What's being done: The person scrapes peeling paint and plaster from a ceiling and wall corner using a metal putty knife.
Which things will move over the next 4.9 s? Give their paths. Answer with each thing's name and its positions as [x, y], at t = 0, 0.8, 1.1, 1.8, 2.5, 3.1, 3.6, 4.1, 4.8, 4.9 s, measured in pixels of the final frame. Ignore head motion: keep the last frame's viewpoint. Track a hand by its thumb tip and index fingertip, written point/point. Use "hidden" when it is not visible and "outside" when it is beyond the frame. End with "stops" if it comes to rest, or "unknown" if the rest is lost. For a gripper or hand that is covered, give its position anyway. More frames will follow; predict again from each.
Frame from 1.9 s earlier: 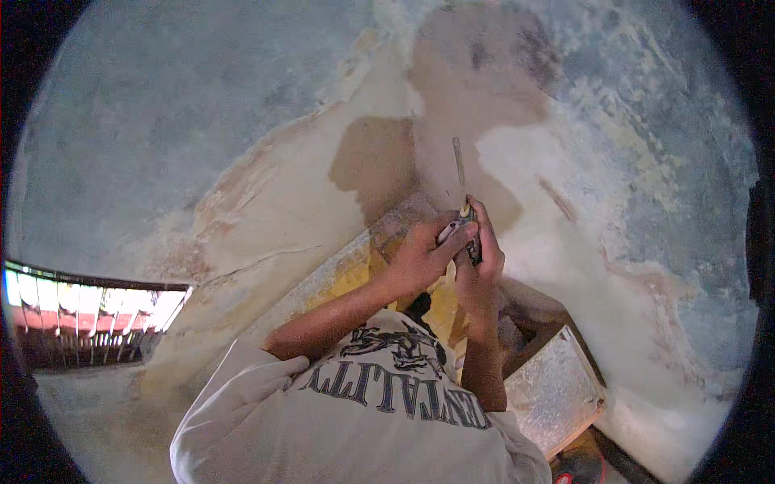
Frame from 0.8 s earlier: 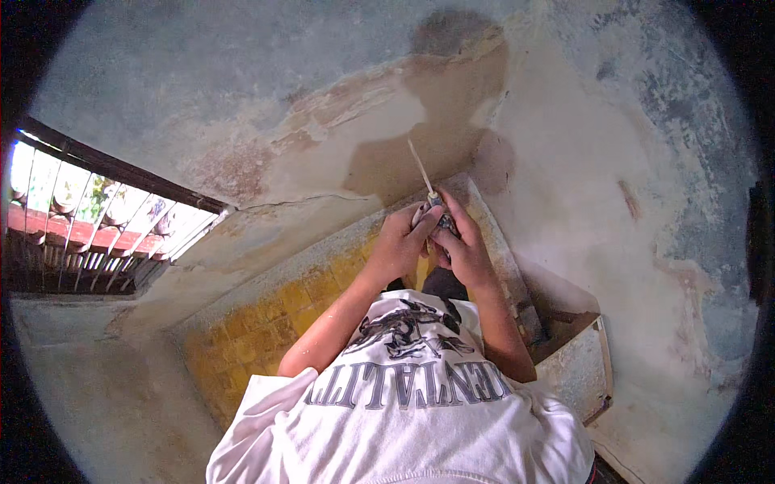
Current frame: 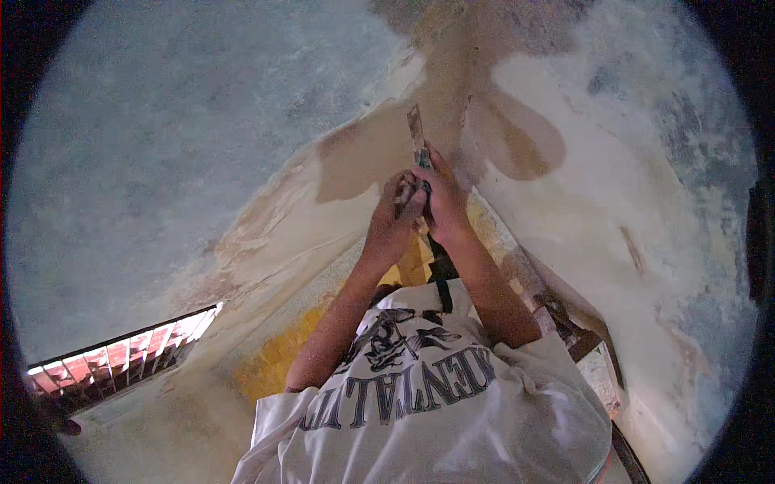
metal putty knife with dark handle: [421, 155] [409, 128] [415, 125] [402, 119] [411, 116] [414, 115] [413, 108] [428, 101] [420, 105] [431, 104]
small thin metal scraper blade: [404, 191] [395, 161] [399, 147] [385, 138] [400, 133] [404, 135] [403, 128] [412, 118] [405, 123] [415, 118]
left hand: [429, 200]/[414, 183] [412, 157]/[386, 148] [427, 150]/[413, 145] [400, 138]/[395, 127] [410, 131]/[401, 120] [414, 133]/[404, 122] [412, 127]/[404, 119] [422, 117]/[413, 109] [413, 126]/[412, 118] [426, 129]/[424, 112]
right hand: [414, 175]/[419, 147] [413, 107]/[411, 106] [419, 101]/[409, 100] [415, 97]/[402, 105] [419, 89]/[412, 88] [418, 84]/[412, 84] [415, 82]/[410, 83] [426, 75]/[428, 71] [419, 77]/[420, 73] [427, 89]/[429, 85]

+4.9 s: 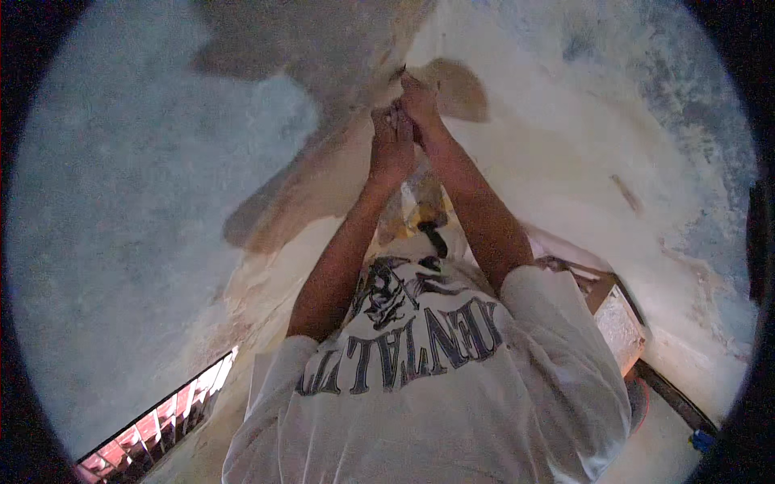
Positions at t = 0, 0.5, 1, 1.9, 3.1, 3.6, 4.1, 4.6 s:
metal putty knife with dark handle: [402, 103] [393, 103] [400, 98] [401, 82] [412, 62] [407, 127] [382, 166] [383, 124]
small thin metal scraper blade: [394, 120] [386, 126] [393, 119] [394, 99] [403, 82] [400, 140] [346, 177] [369, 160]
left hand: [407, 128]/[400, 112] [398, 118]/[386, 116] [402, 113]/[390, 110] [406, 102]/[396, 90] [416, 81]/[396, 65] [417, 143]/[409, 137] [360, 161]/[372, 162] [388, 146]/[362, 138]
right hand: [393, 89]/[393, 85] [382, 78]/[385, 74] [392, 82]/[390, 79] [393, 59]/[392, 55] [407, 34]/[401, 29] [392, 112]/[389, 87] [392, 181]/[379, 172] [402, 140]/[386, 117]

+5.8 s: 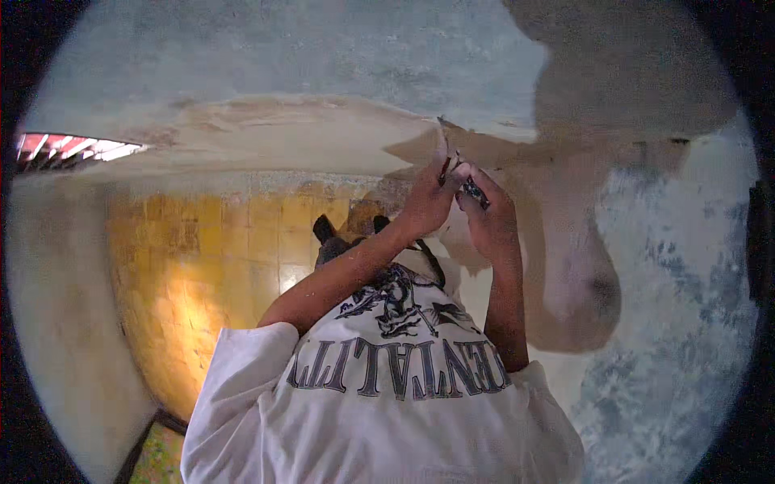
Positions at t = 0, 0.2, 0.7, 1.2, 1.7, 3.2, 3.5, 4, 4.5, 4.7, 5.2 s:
metal putty knife with dark handle: [461, 169] [459, 166] [467, 161] [468, 160] [468, 156] [466, 158] [466, 157] [447, 156] [467, 155] [468, 155] [472, 160]
small thin metal scraper blade: [444, 171] [444, 168] [455, 168] [458, 165] [457, 163] [454, 167] [455, 165] [437, 163] [455, 161] stops
left hand: [463, 171]/[455, 159] [460, 163]/[455, 158] [471, 165]/[464, 164] [472, 162]/[459, 147] [476, 159]/[461, 142] [472, 160]/[450, 135] [472, 158]/[455, 140] [455, 158]/[449, 154] [471, 161]/[462, 160] stops
right hand: [460, 192]/[464, 167] [459, 188]/[462, 165] [469, 183]/[469, 169] [474, 181]/[467, 164] [471, 175]/[470, 161] [471, 181]/[470, 160] [471, 178]/[470, 161] [458, 178]/[457, 153] [471, 181]/[471, 163] [472, 184]/[471, 167] [477, 182]/[479, 159]

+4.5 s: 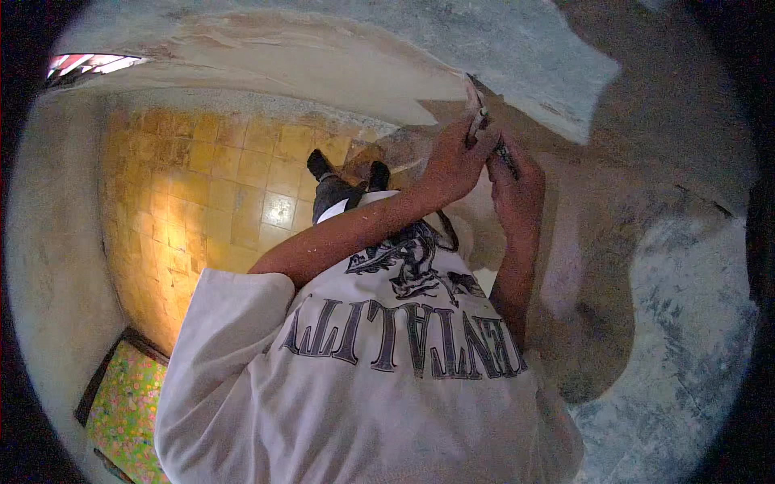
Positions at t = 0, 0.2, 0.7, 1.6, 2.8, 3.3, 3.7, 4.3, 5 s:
metal putty knife with dark handle: [490, 126] [491, 127] [494, 133] [494, 132] [461, 115] [496, 131] [491, 128] [489, 127] [475, 123]
small thin metal scraper blade: [475, 128] [476, 129] [478, 131] [478, 131] [445, 108] [479, 131] [476, 129] [475, 127] [460, 119]
left hand: [493, 134]/[483, 130] [492, 137]/[483, 133] [497, 132]/[490, 133] [500, 132]/[488, 134] [466, 113]/[462, 117] [496, 137]/[483, 137] [493, 131]/[482, 125] [491, 128]/[479, 124] [481, 119]/[468, 101]
right hand: [487, 156]/[492, 136] [487, 159]/[490, 140] [494, 159]/[502, 135] [495, 157]/[500, 140] [471, 135]/[469, 114] [493, 163]/[500, 138] [490, 157]/[494, 131] [486, 152]/[488, 132] [481, 144]/[479, 129]

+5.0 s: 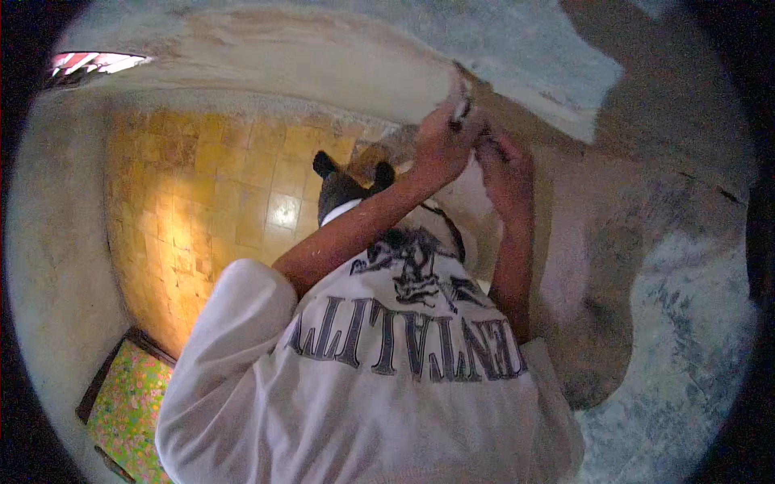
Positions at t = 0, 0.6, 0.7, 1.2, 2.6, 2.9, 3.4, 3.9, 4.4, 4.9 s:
metal putty knife with dark handle: [476, 117] [488, 116] [489, 123] [515, 141] [524, 126] [525, 131] stops
small thin metal scraper blade: [460, 114] [474, 117] [476, 119] [500, 128] [509, 119] [511, 122] [518, 122] [513, 117] [517, 114] [517, 121]
left hand: [482, 113]/[468, 96] [490, 118]/[481, 106] [495, 121]/[486, 115] [515, 135]/[508, 136] [521, 130]/[524, 120] [527, 138]/[523, 119] [534, 132]/[535, 126] [525, 130]/[526, 118] [523, 130]/[526, 120] [523, 145]/[526, 132]
right hand: [482, 138]/[480, 123] [493, 147]/[497, 121] [494, 154]/[500, 126] [514, 164]/[525, 137] [529, 159]/[531, 133] [530, 158]/[531, 130] [538, 168]/[538, 134] [537, 163]/[536, 132] [539, 160]/[537, 131] [530, 158]/[534, 136]

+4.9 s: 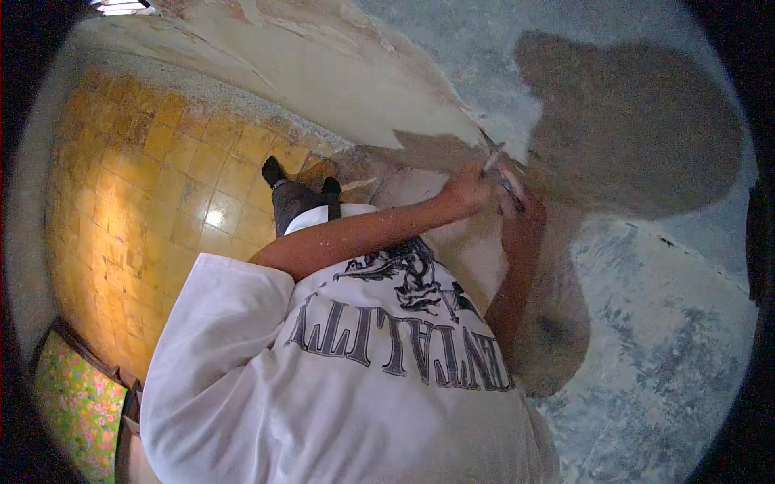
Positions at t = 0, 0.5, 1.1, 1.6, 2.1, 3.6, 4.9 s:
metal putty knife with dark handle: [500, 173] [503, 180] [488, 175] [500, 183] [487, 178] [494, 180] [484, 168]
small thin metal scraper blade: [492, 160] [493, 176] [477, 173] [490, 185] [478, 179] [486, 178] [474, 171]
left hand: [494, 181]/[497, 171] [499, 191]/[497, 174] [487, 175]/[484, 179] [498, 190]/[492, 185] [493, 188]/[486, 191] [498, 187]/[483, 140] [486, 168]/[479, 163]
right hand: [499, 192]/[504, 175] [504, 202]/[505, 188] [494, 191]/[494, 176] [499, 208]/[504, 191] [487, 203]/[495, 188] [495, 199]/[496, 188] [486, 189]/[488, 177]

